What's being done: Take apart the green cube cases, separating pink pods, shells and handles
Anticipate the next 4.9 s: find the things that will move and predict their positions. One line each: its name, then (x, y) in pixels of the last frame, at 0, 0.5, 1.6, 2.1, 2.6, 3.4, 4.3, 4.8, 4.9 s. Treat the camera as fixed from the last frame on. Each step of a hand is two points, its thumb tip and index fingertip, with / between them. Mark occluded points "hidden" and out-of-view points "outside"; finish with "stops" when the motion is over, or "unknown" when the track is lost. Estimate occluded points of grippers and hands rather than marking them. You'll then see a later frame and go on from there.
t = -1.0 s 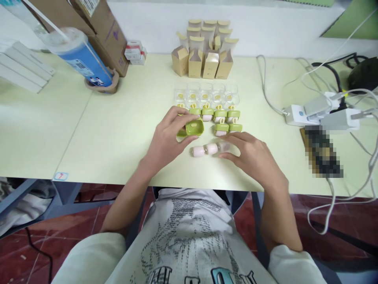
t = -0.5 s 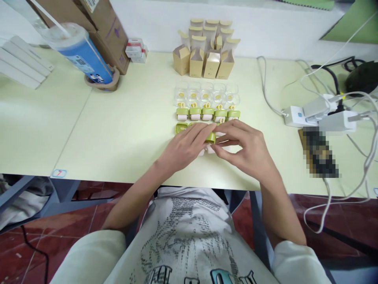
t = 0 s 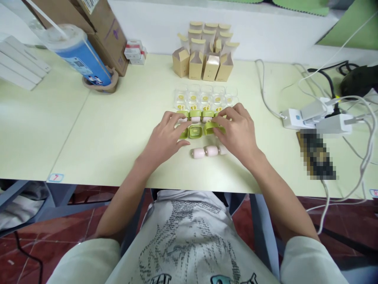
pink pod: (198, 153) (198, 153) hidden (187, 150) hidden hidden hidden hidden hidden
pink pod: (211, 151) (211, 151) (211, 151) (211, 151) (211, 152) (207, 158) (207, 156) stops
pink pod: (223, 150) (223, 150) (223, 150) (221, 154) (220, 158) (219, 158) stops
left hand: (192, 141)/(194, 124) (187, 138)/(191, 127) (210, 158)/(215, 146) (182, 157)/(197, 157) (202, 163)/(203, 152) (208, 159)/(208, 151) (206, 158)/(208, 152) (208, 163)/(209, 149) (201, 164)/(203, 146)
right hand: (218, 124)/(212, 125) (211, 126)/(207, 127) (225, 135)/(220, 129) (226, 153)/(218, 142) (217, 157)/(213, 148) (220, 161)/(213, 152) (216, 160)/(210, 152) (213, 161)/(209, 147) (210, 161)/(210, 146)

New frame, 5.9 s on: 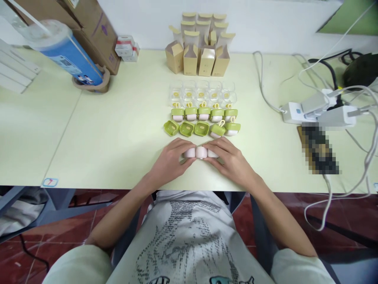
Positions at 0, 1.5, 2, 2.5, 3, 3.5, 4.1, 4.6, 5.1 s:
green case shell: (217, 129) hidden hidden (218, 127) (208, 130) (208, 133) (208, 136) (174, 115) (175, 115)
pink pod: (190, 153) (176, 148) stops
pink pod: (201, 152) (189, 148) stops
pink pod: (212, 153) (201, 146) stops
pink pod: (215, 135) hidden hidden (218, 133) (219, 133) (212, 142) (218, 141) (220, 140) (213, 145)
left hand: (194, 154)/(196, 150) (172, 133)/(172, 123) (171, 131)/(172, 122) (176, 132)/(174, 120) (207, 138)/(216, 125) (200, 139)/(209, 135) (207, 144)/(217, 130) (179, 122)/(179, 106) (178, 121)/(180, 107)
right hand: (203, 157)/(198, 150) (200, 128)/(197, 124) (204, 126)/(200, 119) (222, 132)/(216, 123) (215, 142)/(209, 121) (209, 146)/(203, 130) (210, 144)/(211, 131) (216, 143)/(213, 132) (213, 150)/(206, 141)

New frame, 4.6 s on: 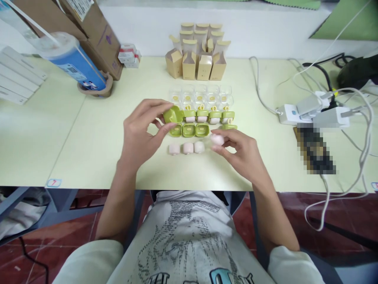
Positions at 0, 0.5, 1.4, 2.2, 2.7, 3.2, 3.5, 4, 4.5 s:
green case shell: (173, 116) (173, 116) (198, 129) (215, 129) stops
pink pod: (217, 140) (211, 145) (210, 144) stops
left hand: (178, 122)/(177, 107) (177, 122)/(179, 108) (195, 137)/(196, 125) (173, 129)/(180, 124) (175, 151)/(179, 141) (178, 150)/(179, 147) (177, 149)/(179, 152) (180, 149)/(183, 146) (179, 146)/(179, 140)
right hand: (214, 143)/(211, 132) (211, 150)/(205, 142) (216, 141)/(213, 127) (220, 132)/(217, 125) (218, 131)/(214, 125) (211, 148)/(205, 141) (209, 149)/(202, 141) (203, 147)/(202, 143) (231, 131)/(232, 121)

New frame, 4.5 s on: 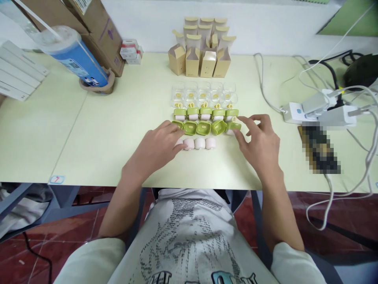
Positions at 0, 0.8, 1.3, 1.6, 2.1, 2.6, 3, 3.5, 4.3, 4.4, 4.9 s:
green case shell: (234, 126) (227, 134) (213, 132) (212, 136) (209, 135) (206, 135) (204, 136) (191, 122) (190, 122) (197, 126) (215, 134)
pink pod: (232, 133) (224, 143) (217, 139) (216, 142) (211, 143) (213, 140) (210, 142) (228, 143) (221, 142) stops
left hand: (182, 145)/(181, 139) (209, 143)/(221, 132) (205, 138)/(212, 133) (202, 141)/(213, 134) (199, 140)/(211, 135) (202, 142)/(212, 130) (199, 142)/(212, 128) (195, 131)/(196, 112) (198, 133)/(196, 108) (204, 138)/(202, 113) (221, 155)/(217, 129)
right hand: (235, 131)/(235, 120) (224, 139)/(223, 125) (212, 141)/(211, 131) (214, 142)/(209, 136) (212, 144)/(206, 134) (211, 144)/(207, 129) (209, 146)/(204, 132) (227, 138)/(221, 134) (217, 144)/(221, 133) (220, 142)/(224, 130) (222, 143)/(221, 142)

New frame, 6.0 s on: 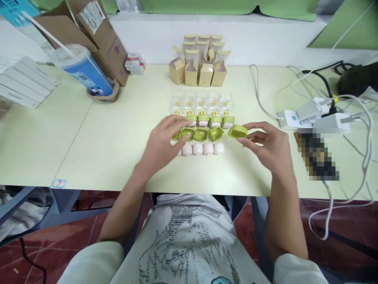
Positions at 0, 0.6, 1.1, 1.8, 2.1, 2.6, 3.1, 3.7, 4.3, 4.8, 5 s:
green case shell: (238, 132) (229, 133) (226, 138) (231, 138) (229, 138) (233, 134) (228, 135) stops
left hand: (188, 136)/(195, 125) (183, 137)/(183, 131) (184, 134)/(186, 133) (171, 123)/(173, 119) (171, 123)/(173, 124) (168, 126)/(171, 125) (176, 134)/(179, 128) (175, 134)/(178, 128) (181, 121)/(187, 116) (182, 115)/(186, 112) (174, 111)/(179, 111)
right hand: (234, 139)/(239, 129) (229, 134)/(227, 133) (220, 137)/(220, 137) (237, 129)/(236, 128) (230, 137)/(231, 133) (239, 131)/(231, 129) (234, 131)/(223, 130) (231, 133)/(222, 129) (209, 112)/(199, 107) (212, 104)/(207, 103) (209, 103)/(198, 104)

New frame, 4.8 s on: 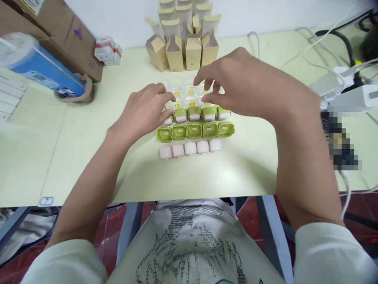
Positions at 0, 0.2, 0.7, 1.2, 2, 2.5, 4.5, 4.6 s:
green case shell: (165, 115) (165, 115) (166, 118) (164, 120) (160, 51) (168, 72) (166, 141) (152, 119)
pink pod: (168, 121) (168, 121) (167, 124) (168, 109) (171, 57) hidden hidden (155, 175)
green cube case with pink pod: (180, 115) (180, 115) (180, 116) (182, 117) hidden hidden (204, 163) (216, 147)
left hand: (168, 109)/(173, 106) (158, 106)/(165, 104) (163, 110)/(159, 110) (162, 111)/(162, 111) (165, 40)/(167, 49) (179, 81)/(189, 90) (148, 149)/(149, 105) (158, 141)/(158, 102)
right hand: (201, 93)/(195, 92) (198, 91)/(185, 94) (181, 110)/(175, 107) (185, 109)/(178, 110) (147, 61)/(174, 57) (175, 83)/(183, 92) (180, 162)/(182, 151) (196, 155)/(199, 139)

